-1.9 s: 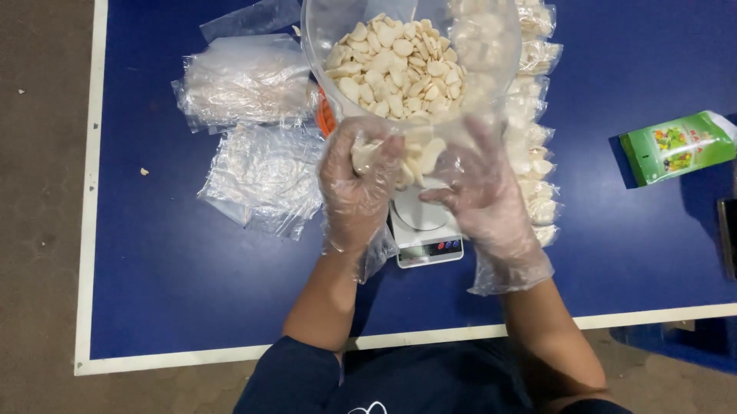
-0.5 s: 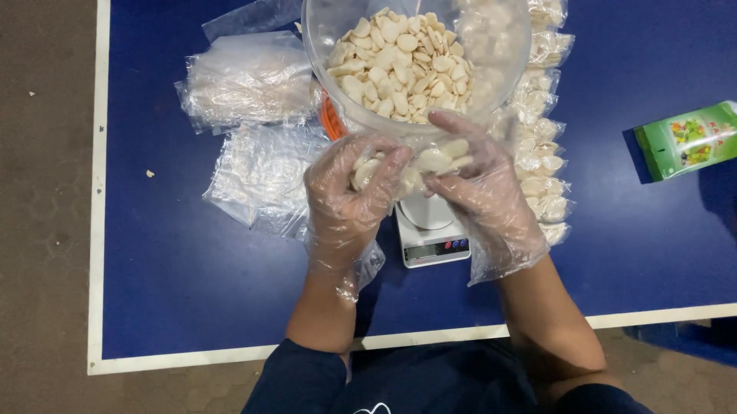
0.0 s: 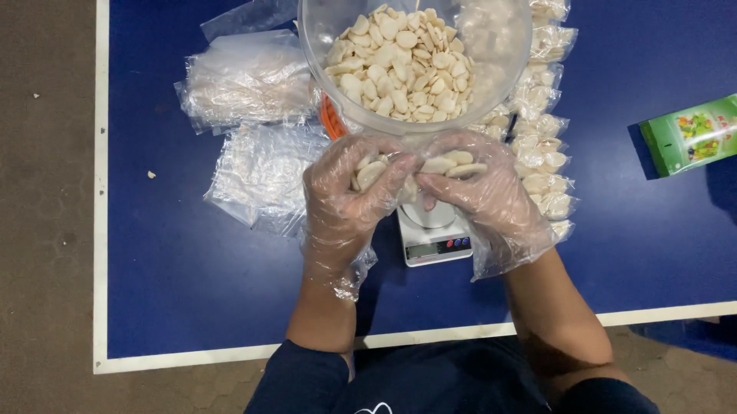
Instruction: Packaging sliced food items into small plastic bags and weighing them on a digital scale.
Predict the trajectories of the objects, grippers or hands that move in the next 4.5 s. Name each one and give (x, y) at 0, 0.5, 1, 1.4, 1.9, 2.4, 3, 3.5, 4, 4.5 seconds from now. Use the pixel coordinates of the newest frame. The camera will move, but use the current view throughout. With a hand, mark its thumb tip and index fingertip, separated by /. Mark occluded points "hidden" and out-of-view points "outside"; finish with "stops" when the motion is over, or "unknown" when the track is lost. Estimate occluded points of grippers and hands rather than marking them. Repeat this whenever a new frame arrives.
small plastic bag of pale slices: (412, 171) (403, 162) (388, 149) (377, 149) (363, 127) (357, 123) (450, 147) (576, 247) (539, 242) (527, 262)
left hand: (417, 159)/(397, 150) (407, 147)/(384, 144) (367, 129)/(357, 130) (346, 123)/(343, 126) (328, 114)/(325, 116) (312, 121)/(305, 120) (410, 146)/(392, 136) (542, 271)/(557, 231) (551, 292)/(542, 208) (543, 289)/(521, 232)
right hand: (418, 184)/(423, 158) (411, 167)/(418, 131) (412, 150)/(412, 108) (423, 136)/(425, 119) (409, 80)/(404, 68) (509, 8)/outside (508, 88)/(557, 4) (637, 186)/(707, 159) (553, 246)/(558, 245) (568, 271)/(558, 239)

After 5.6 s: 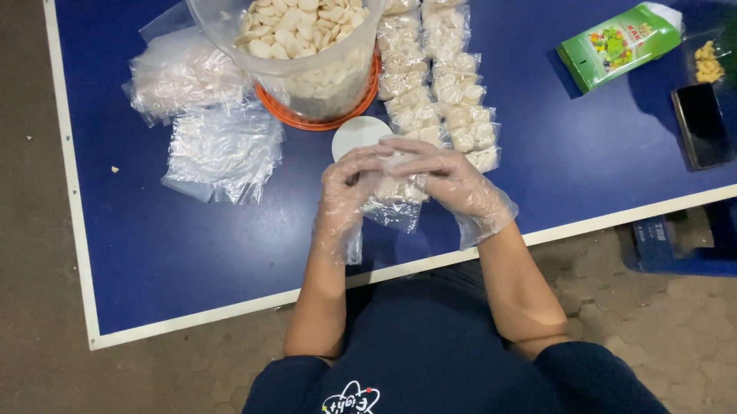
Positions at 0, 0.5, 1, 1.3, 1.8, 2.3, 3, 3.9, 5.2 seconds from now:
small plastic bag of pale slices: (395, 192) (377, 179) (364, 139) (368, 139) (361, 142) (361, 142) (361, 142) (366, 126) (424, 175)
left hand: (391, 170)/(393, 167) (388, 192)/(372, 164) (369, 140)/(355, 130) (353, 136)/(336, 125) (297, 162)/(313, 166) (301, 161)/(317, 164) (330, 140)/(326, 141) (343, 120)/(352, 119) (422, 185)/(421, 169)
right hand: (400, 181)/(386, 169) (380, 187)/(378, 163) (383, 239)/(381, 232) (383, 237)/(381, 235) (389, 241)/(400, 248) (389, 239)/(400, 246) (386, 236)/(393, 240) (403, 216)/(405, 224) (431, 136)/(430, 95)

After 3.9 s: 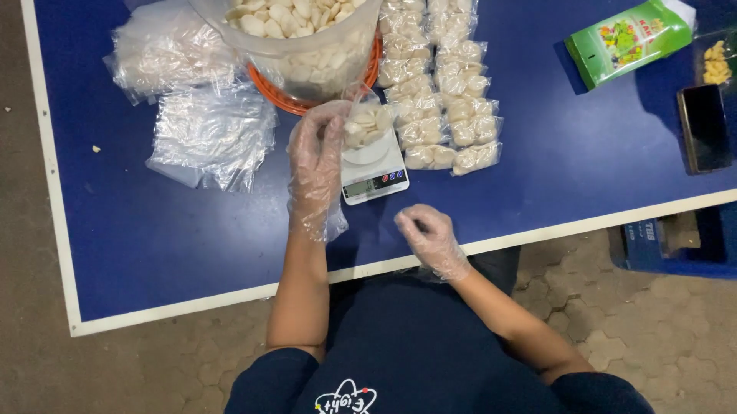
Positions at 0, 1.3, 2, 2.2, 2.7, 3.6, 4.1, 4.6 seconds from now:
small plastic bag of pale slices: (364, 122) (422, 175) (416, 164) (414, 169) (417, 190) (424, 205) (421, 181) (421, 189)
left hand: (340, 115)/(349, 113) (419, 186)/(420, 169) (412, 161)/(414, 151) (412, 169)/(415, 162) (420, 182)/(414, 166) (417, 203)/(426, 185) (425, 206)/(418, 169) (426, 190)/(423, 163)
right hand: (399, 215)/(400, 223) (432, 138)/(433, 93) (410, 161)/(423, 150) (405, 177)/(408, 161) (411, 180)/(421, 175) (432, 184)/(422, 169) (445, 175)/(422, 157) (418, 190)/(415, 172)

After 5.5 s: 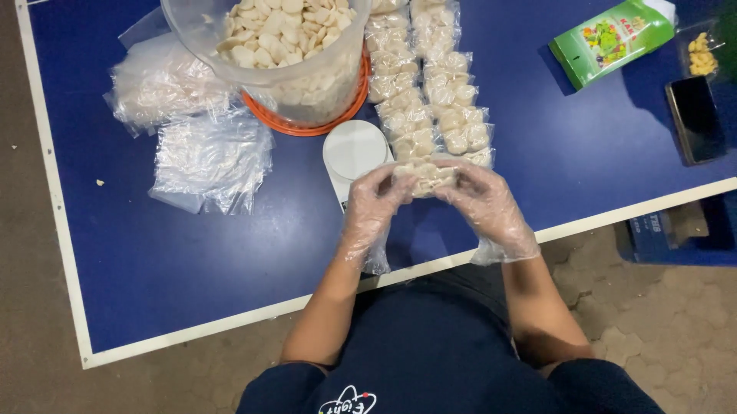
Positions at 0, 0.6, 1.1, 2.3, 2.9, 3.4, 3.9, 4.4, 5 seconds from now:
small plastic bag of pale slices: (427, 178) (424, 19) (438, 30) stops
empty clear plastic bag: hidden hidden hidden (188, 149) (366, 191) (329, 235) (117, 243) (249, 223) (397, 205)
empty clear plastic bag: hidden hidden hidden hidden hidden hidden (288, 183) (261, 153) (261, 153)
left hand: (416, 174)/(407, 163) (267, 239)/(264, 226) (255, 189)/(220, 183) (178, 172)/(172, 164) (376, 204)/(371, 200) (301, 207)/(301, 203) (122, 279)/(113, 284) (247, 232)/(236, 256) (379, 190)/(388, 166)
right hand: (420, 189)/(429, 161) (409, 10)/outside outside (559, 143)/(556, 136) (390, 208)/(392, 181) (345, 208)/(342, 203) (278, 140)/(276, 135) (280, 139)/(273, 131) (414, 167)/(424, 110)

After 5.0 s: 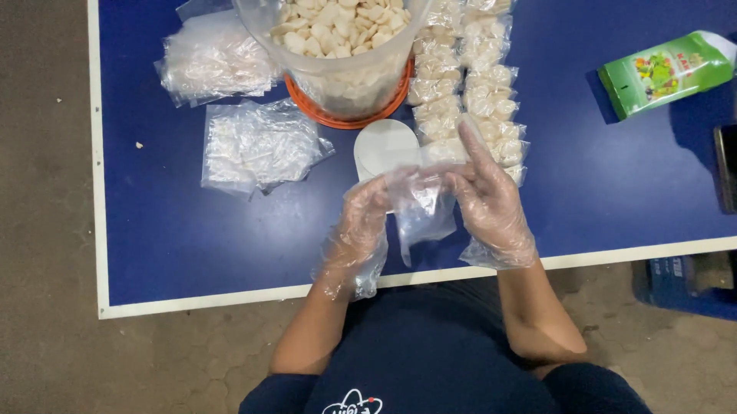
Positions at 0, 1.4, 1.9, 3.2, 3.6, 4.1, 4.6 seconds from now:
empty clear plastic bag: (421, 209) (431, 200) (433, 199) (409, 210) (410, 226) (413, 229) (424, 204)
left hand: (407, 192)/(417, 170) (427, 188)/(419, 172) (434, 198)/(421, 200) (423, 196)/(405, 199) (437, 209)/(410, 204) (442, 220)/(412, 207) (426, 199)/(421, 189)
right hand: (443, 174)/(463, 120) (445, 187)/(442, 168) (440, 177)/(457, 162) (414, 212)/(429, 158) (434, 201)/(424, 182) (430, 210)/(423, 197) (426, 196)/(430, 187)

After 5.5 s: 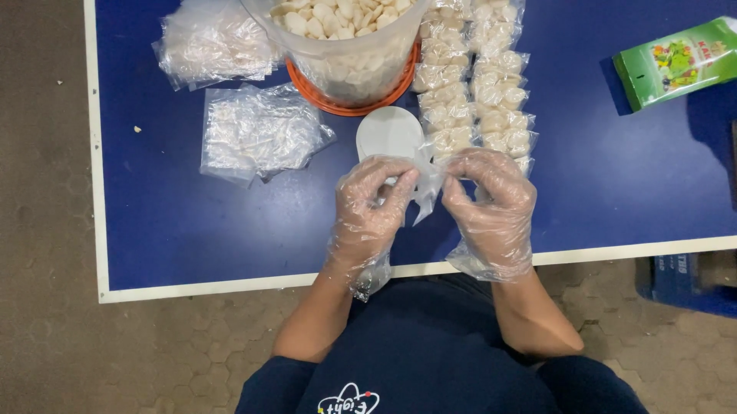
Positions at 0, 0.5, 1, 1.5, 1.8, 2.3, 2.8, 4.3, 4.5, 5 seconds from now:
empty clear plastic bag: (426, 184) (421, 182) (428, 190) (441, 238) (435, 257) (406, 260) (405, 246) (303, 98) (306, 104) (324, 108)
left hand: (418, 173)/(417, 172) (395, 166)/(397, 170) (413, 186)/(413, 188) (433, 189)/(428, 192) (424, 185)/(421, 201) (419, 177)/(435, 195) (415, 224)/(434, 220) (310, 87)/(291, 76) (317, 79)/(298, 78) (340, 83)/(314, 78)
right hand: (445, 172)/(448, 167) (480, 163)/(489, 154) (448, 185)/(451, 176) (452, 191)/(442, 197) (472, 185)/(454, 200) (441, 232)/(424, 242) (433, 248)/(424, 252) outside outside outside

